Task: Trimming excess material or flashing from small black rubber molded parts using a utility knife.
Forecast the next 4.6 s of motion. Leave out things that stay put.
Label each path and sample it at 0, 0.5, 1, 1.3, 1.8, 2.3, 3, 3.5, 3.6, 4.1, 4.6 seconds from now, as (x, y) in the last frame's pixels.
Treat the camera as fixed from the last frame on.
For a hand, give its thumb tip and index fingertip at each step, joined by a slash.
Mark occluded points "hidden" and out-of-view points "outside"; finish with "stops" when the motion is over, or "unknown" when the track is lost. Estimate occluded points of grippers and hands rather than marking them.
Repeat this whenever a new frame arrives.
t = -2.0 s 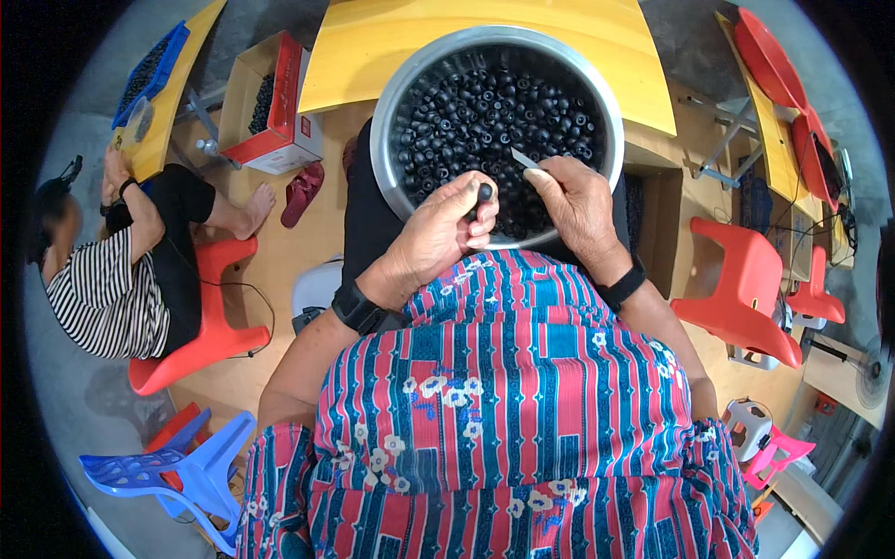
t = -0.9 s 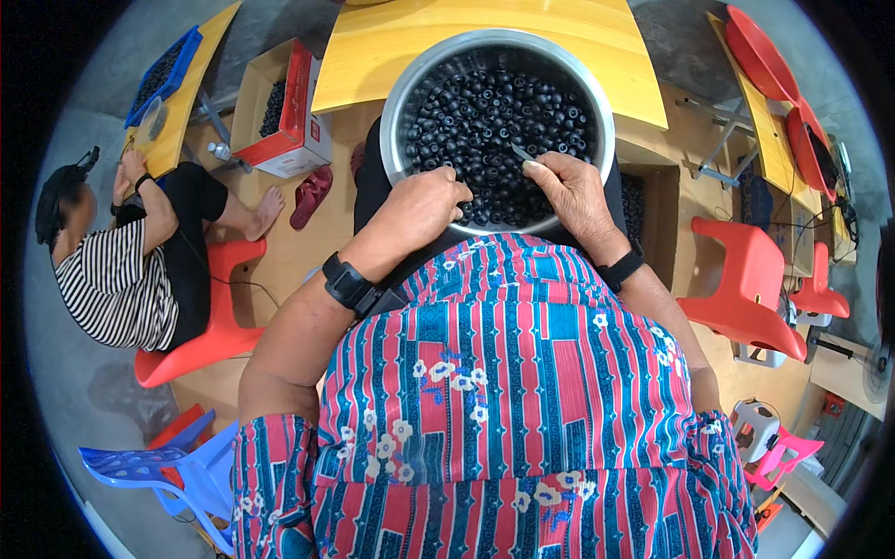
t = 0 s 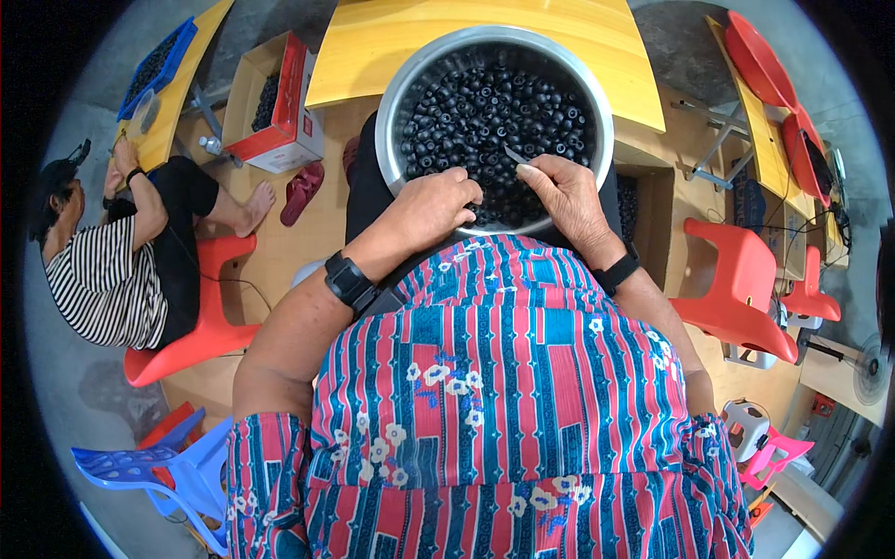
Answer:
yellow utility knife: (520, 159) (525, 182) (525, 182) (508, 183) (506, 188) (504, 189) (506, 188) (517, 160) (528, 170) (522, 178) (516, 197)
small black rubber part: hidden (501, 187) (502, 185) (482, 176) (487, 178) (487, 179) (490, 180) stops
left hand: (472, 214)/(476, 198) (491, 187)/(505, 186) (489, 180)/(498, 190) (473, 170)/(489, 177) (478, 173)/(487, 186) (478, 174)/(487, 187) unknown
right hand: (524, 171)/(529, 177) (506, 199)/(503, 170) (506, 199)/(510, 173) (514, 195)/(516, 182) (508, 199)/(512, 188) (506, 202)/(512, 189) (507, 201)/(512, 188) (519, 176)/(521, 168) (513, 182)/(514, 166) (500, 197)/(500, 169) (512, 198)/(504, 180)

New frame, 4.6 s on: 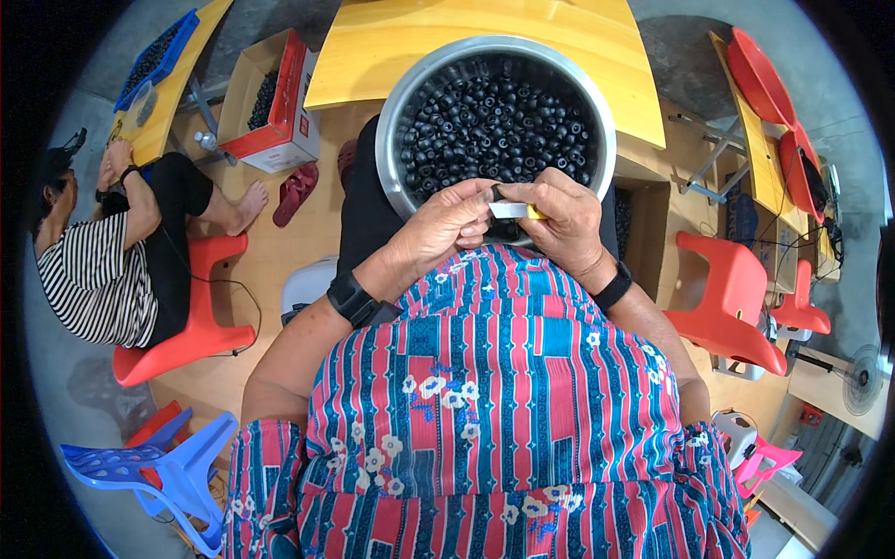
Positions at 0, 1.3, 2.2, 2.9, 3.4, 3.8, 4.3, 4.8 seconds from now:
yellow utility knife: (519, 211) (529, 165) (524, 169) (518, 173) (533, 193) (532, 194) (527, 194) (506, 203)
left hand: (487, 195)/(502, 192) (423, 154)/(439, 165) (424, 206)/(427, 191) (423, 207)/(422, 193) (481, 190)/(482, 196) (491, 194)/(499, 204) (490, 193)/(503, 198) (488, 195)/(501, 196)
right hand: (514, 211)/(507, 193) (536, 177)/(535, 181) (532, 181)/(531, 183) (526, 184)/(525, 188) (509, 213)/(514, 183) (508, 213)/(511, 183) (505, 214)/(510, 187) (507, 215)/(515, 202)

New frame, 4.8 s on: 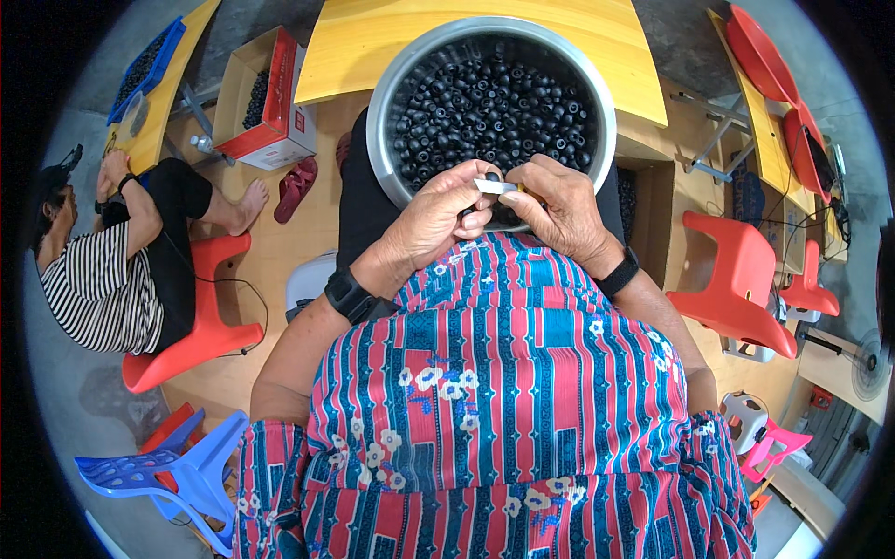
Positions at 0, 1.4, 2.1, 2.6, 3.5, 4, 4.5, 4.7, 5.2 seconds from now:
yellow utility knife: (502, 187) (507, 191) (505, 187) (505, 177) (530, 139) (524, 142) (534, 171) (525, 179) (519, 180)
left hand: (483, 180)/(497, 180) (473, 171)/(490, 172) (478, 169)/(492, 174) (480, 177)/(496, 178) (436, 194)/(448, 176) (437, 190)/(446, 178) (476, 184)/(483, 183) (482, 183)/(499, 186) (483, 179)/(492, 190)
right hand: (504, 199)/(512, 185) (503, 204)/(487, 165) (503, 202)/(508, 181) (509, 186)/(515, 174) (535, 154)/(531, 156) (532, 157)/(529, 162) (509, 189)/(511, 159) (504, 201)/(503, 169) (506, 199)/(509, 178)

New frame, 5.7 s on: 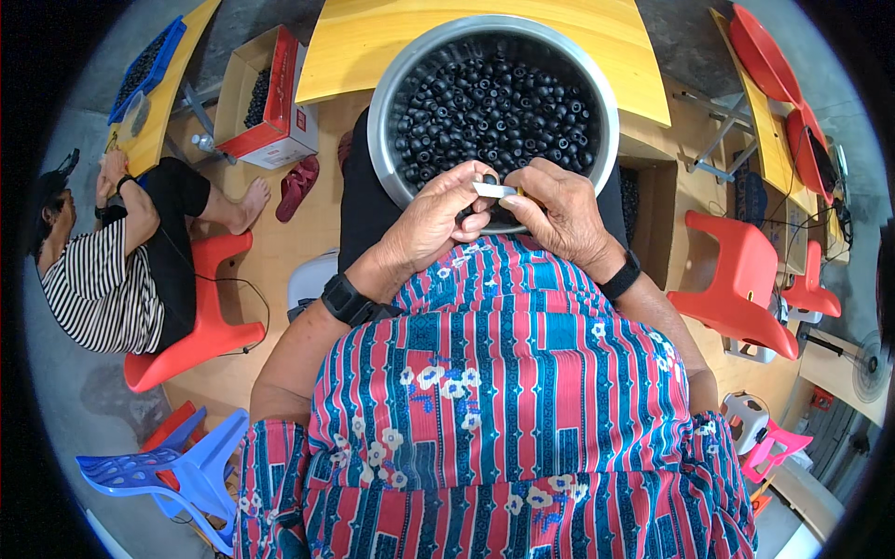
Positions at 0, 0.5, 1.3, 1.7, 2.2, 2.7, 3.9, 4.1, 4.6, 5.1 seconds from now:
yellow utility knife: (501, 191) (500, 190) (518, 179) (500, 196) (553, 155) (546, 158) (519, 184) (525, 179) (501, 192) (502, 191)
left hand: (481, 177)/(494, 186) (483, 178)/(496, 188) (473, 170)/(489, 183) (470, 174)/(488, 175) (452, 179)/(461, 175) (451, 197)/(462, 188) (489, 191)/(502, 191) (485, 183)/(498, 185) stops
right hand: (505, 203)/(511, 189) (504, 203)/(511, 187) (503, 192)/(499, 165) (500, 206)/(486, 168) (530, 162)/(528, 138) (526, 166)/(521, 143) (499, 204)/(495, 175) (503, 199)/(500, 169) (504, 204)/(508, 190) (503, 198)/(509, 188)

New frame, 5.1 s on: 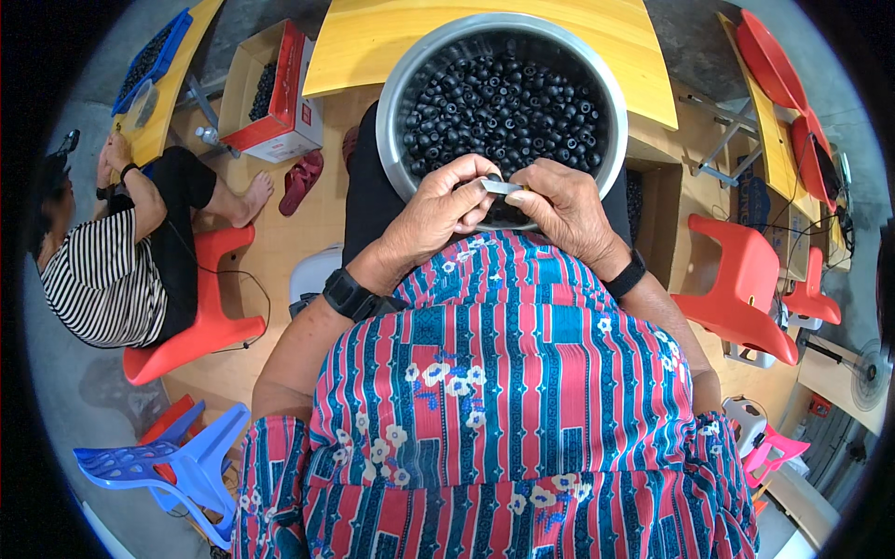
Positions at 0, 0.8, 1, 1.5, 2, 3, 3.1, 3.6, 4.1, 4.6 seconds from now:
right hand: (510, 196)/(516, 186) (508, 206)/(496, 163) (508, 207)/(495, 166) (511, 204)/(517, 184) stops

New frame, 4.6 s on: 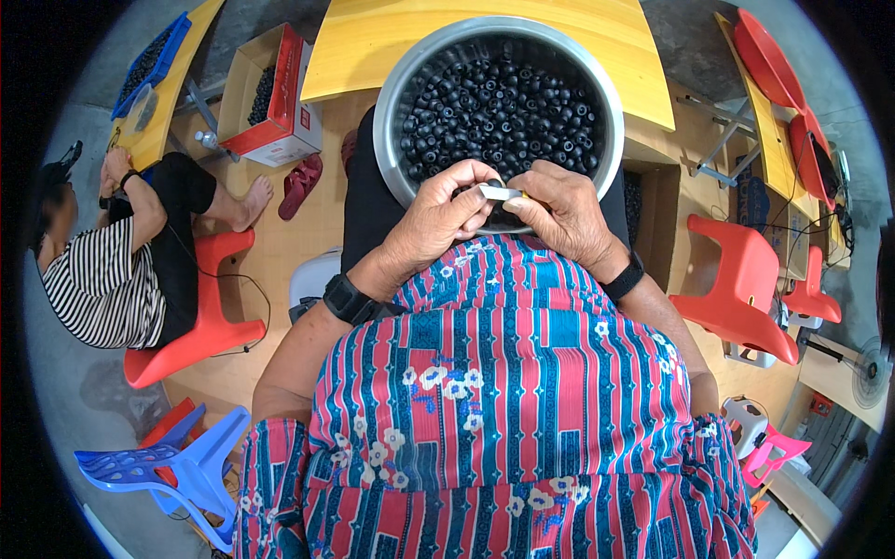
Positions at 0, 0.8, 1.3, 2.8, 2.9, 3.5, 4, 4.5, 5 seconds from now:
yellow utility knife: (506, 194) (505, 198) (507, 196) (522, 187) (526, 186) (535, 153) (541, 149) (545, 146) (570, 140)
small black rubber part: (495, 184) (495, 187) (496, 186) (495, 182) (498, 181) (492, 145) hidden hidden hidden
left hand: (488, 187)/(500, 188) (490, 188)/(502, 193) (491, 187)/(503, 192) (486, 178)/(501, 181) (488, 178)/(504, 180) (480, 141)/(489, 145) (695, 144)/(684, 160) (567, 99)/(584, 104) (470, 203)/(489, 181)
right hand: (507, 206)/(513, 195) (506, 211)/(512, 195) (509, 208)/(515, 194) (508, 198)/(506, 169) (508, 198)/(505, 170) (518, 155)/(528, 147) (494, 157)/(494, 131) (526, 143)/(529, 140) (551, 144)/(550, 138)

